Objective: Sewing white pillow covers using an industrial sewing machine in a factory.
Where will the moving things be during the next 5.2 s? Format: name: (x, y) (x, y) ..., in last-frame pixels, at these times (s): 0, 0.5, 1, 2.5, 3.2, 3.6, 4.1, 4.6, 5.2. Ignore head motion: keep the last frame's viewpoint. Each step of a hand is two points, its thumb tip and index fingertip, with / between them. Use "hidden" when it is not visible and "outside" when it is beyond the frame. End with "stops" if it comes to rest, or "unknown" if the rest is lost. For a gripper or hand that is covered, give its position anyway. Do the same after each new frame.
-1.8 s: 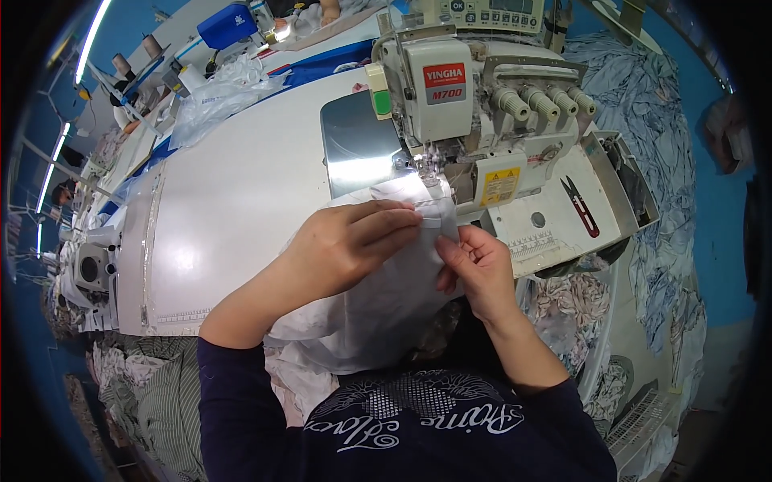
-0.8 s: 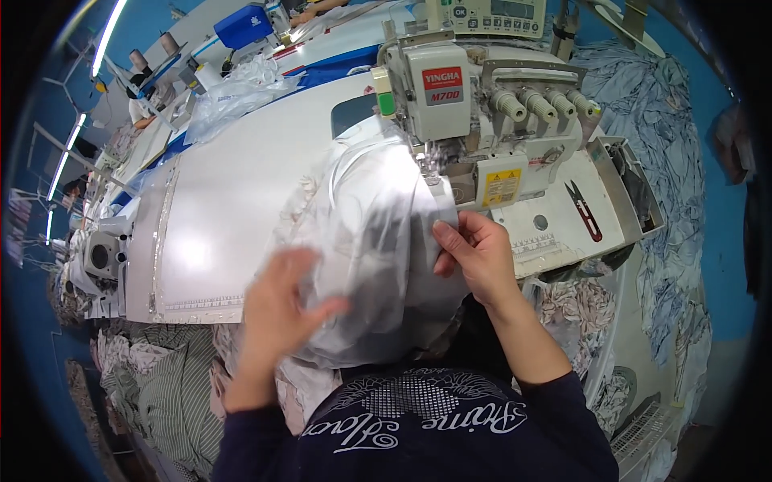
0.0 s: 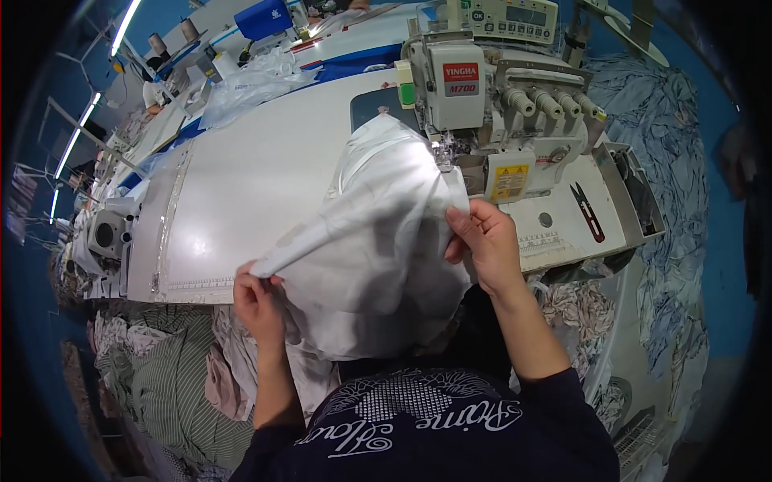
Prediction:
large white fabric cover: (374, 247) (361, 236) (361, 232) (353, 226) (334, 193) (357, 219) (327, 215) (344, 238) (306, 199)
left hand: (262, 274)/(257, 283) (243, 211)/(248, 215) (241, 191)/(250, 189) (216, 190)/(207, 202) (170, 50)/(178, 53) (301, 260)/(293, 233) (203, 96)/(200, 90) (270, 278)/(267, 264) (113, 85)/(112, 75)

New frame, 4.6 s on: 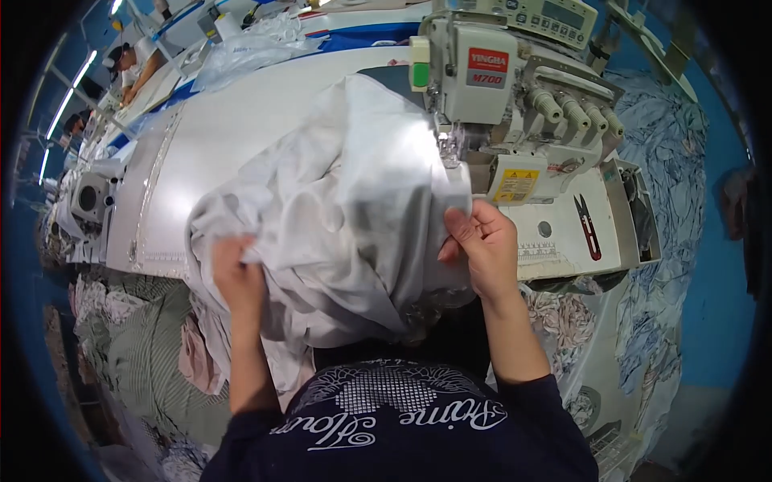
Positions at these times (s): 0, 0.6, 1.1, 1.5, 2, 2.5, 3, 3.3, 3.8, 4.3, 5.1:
large white fabric cover: (332, 223) (293, 183) (305, 167) (335, 206) (317, 172) (336, 188) (330, 191) (326, 175) (327, 154) (332, 186) (344, 180)
left hand: (251, 256)/(248, 241) (99, 45)/(100, 34) (134, 8)/(132, 9) (272, 232)/(270, 221) (173, 22)/(180, 18) (295, 222)/(278, 194) (208, 124)/(204, 111) (197, 52)/(196, 42) outside (300, 228)/(291, 209) (241, 49)/(243, 54)

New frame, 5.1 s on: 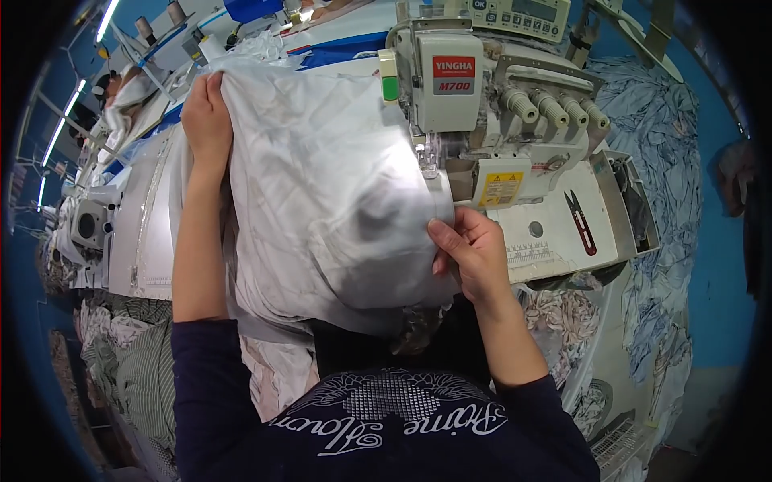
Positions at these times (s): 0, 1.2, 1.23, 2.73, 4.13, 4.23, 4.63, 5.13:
large white fabric cover: (326, 199) (297, 170) (283, 182) (259, 183) (280, 167) (277, 162) (252, 174) (248, 189)
left hand: (216, 76)/(219, 79) outside outside (414, 272)/(451, 201) (390, 223)/(415, 208) (384, 220)/(412, 197) (373, 162)/(373, 145) (350, 154)/(362, 142)
right hand: (432, 225)/(435, 231) (430, 238)/(427, 242) (434, 245)/(429, 246) (443, 221)/(441, 228) (433, 223)/(440, 207) (428, 224)/(435, 203) (364, 287)/(373, 276) (380, 284)/(383, 269)

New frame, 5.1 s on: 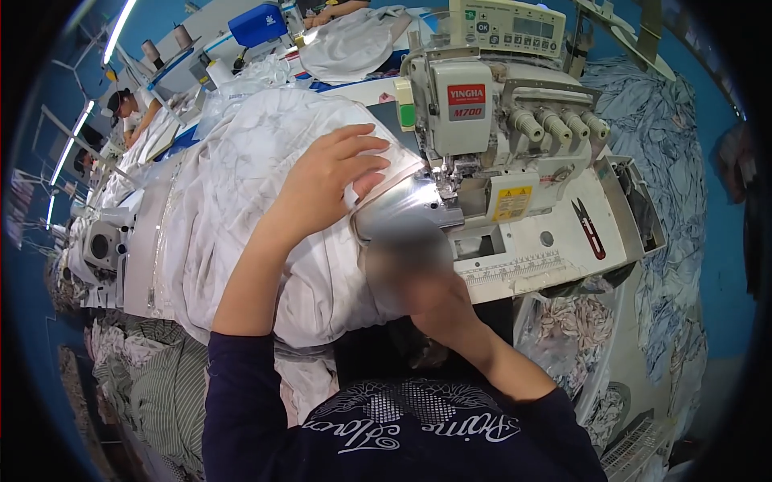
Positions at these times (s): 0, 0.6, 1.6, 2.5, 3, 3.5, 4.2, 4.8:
large white fabric cover: (271, 211) (293, 212) (298, 212) (323, 226) (339, 221) (306, 223) (243, 320) (272, 270)
left hand: (371, 177)/(382, 165) (394, 237)/(418, 219) (398, 238)/(436, 209) (377, 137)/(392, 120) (342, 176)/(354, 134) (368, 366)/(349, 338) (353, 326)/(312, 328) unknown
right hand: (402, 300)/(404, 286) (485, 275)/(502, 245) (460, 253)/(456, 264) (451, 244)/(453, 248) (448, 292)/(457, 283) (369, 330)/(372, 300) (310, 343)/(217, 385) (327, 356)/(320, 353)

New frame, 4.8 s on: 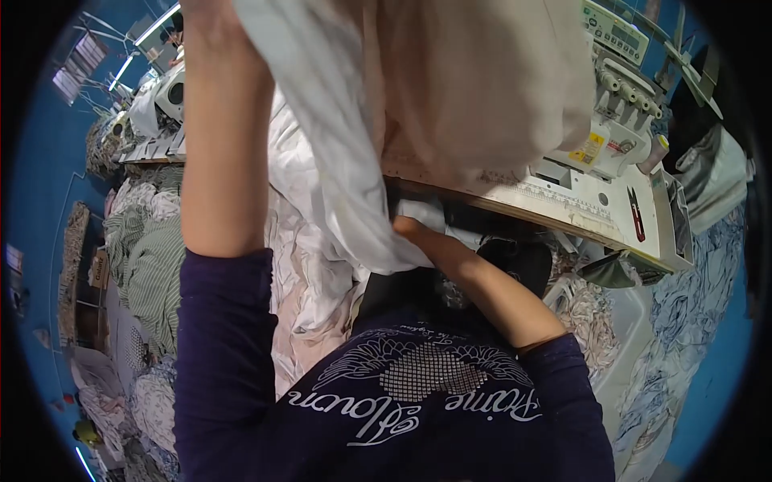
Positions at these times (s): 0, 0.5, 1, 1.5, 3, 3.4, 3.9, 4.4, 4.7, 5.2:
large white fabric cover: (374, 120) (443, 190) (432, 179) (379, 190) (436, 164) (435, 143) (429, 127) (418, 106) (418, 93) (460, 111)
left hand: outside (339, 122)/(324, 84) (265, 111)/(265, 106) (206, 68)/(210, 64) (307, 175)/(306, 164) (290, 114)/(287, 121) (302, 29)/(305, 32) outside outside (390, 92)/(384, 72)
right hand: (373, 238)/(364, 237) (577, 300)/(580, 277) (542, 373)/(540, 367) (458, 278)/(463, 263) (538, 140)/(530, 152) (535, 143)/(528, 152) (533, 145)/(529, 155) stops

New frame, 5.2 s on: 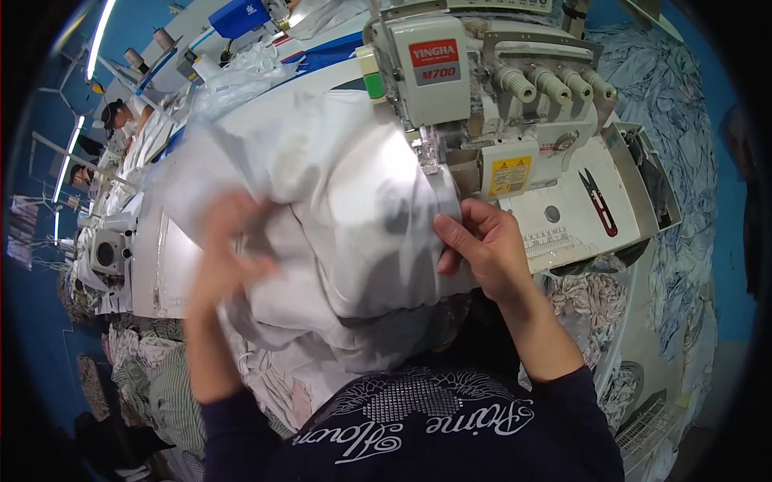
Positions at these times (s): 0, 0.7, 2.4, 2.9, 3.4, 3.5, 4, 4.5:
large white fabric cover: (326, 229) (286, 239) (261, 236) (314, 235) (306, 227) (300, 217) (291, 209) (292, 198)
left hand: (251, 227)/(235, 203) (114, 123)/(111, 124) unknown

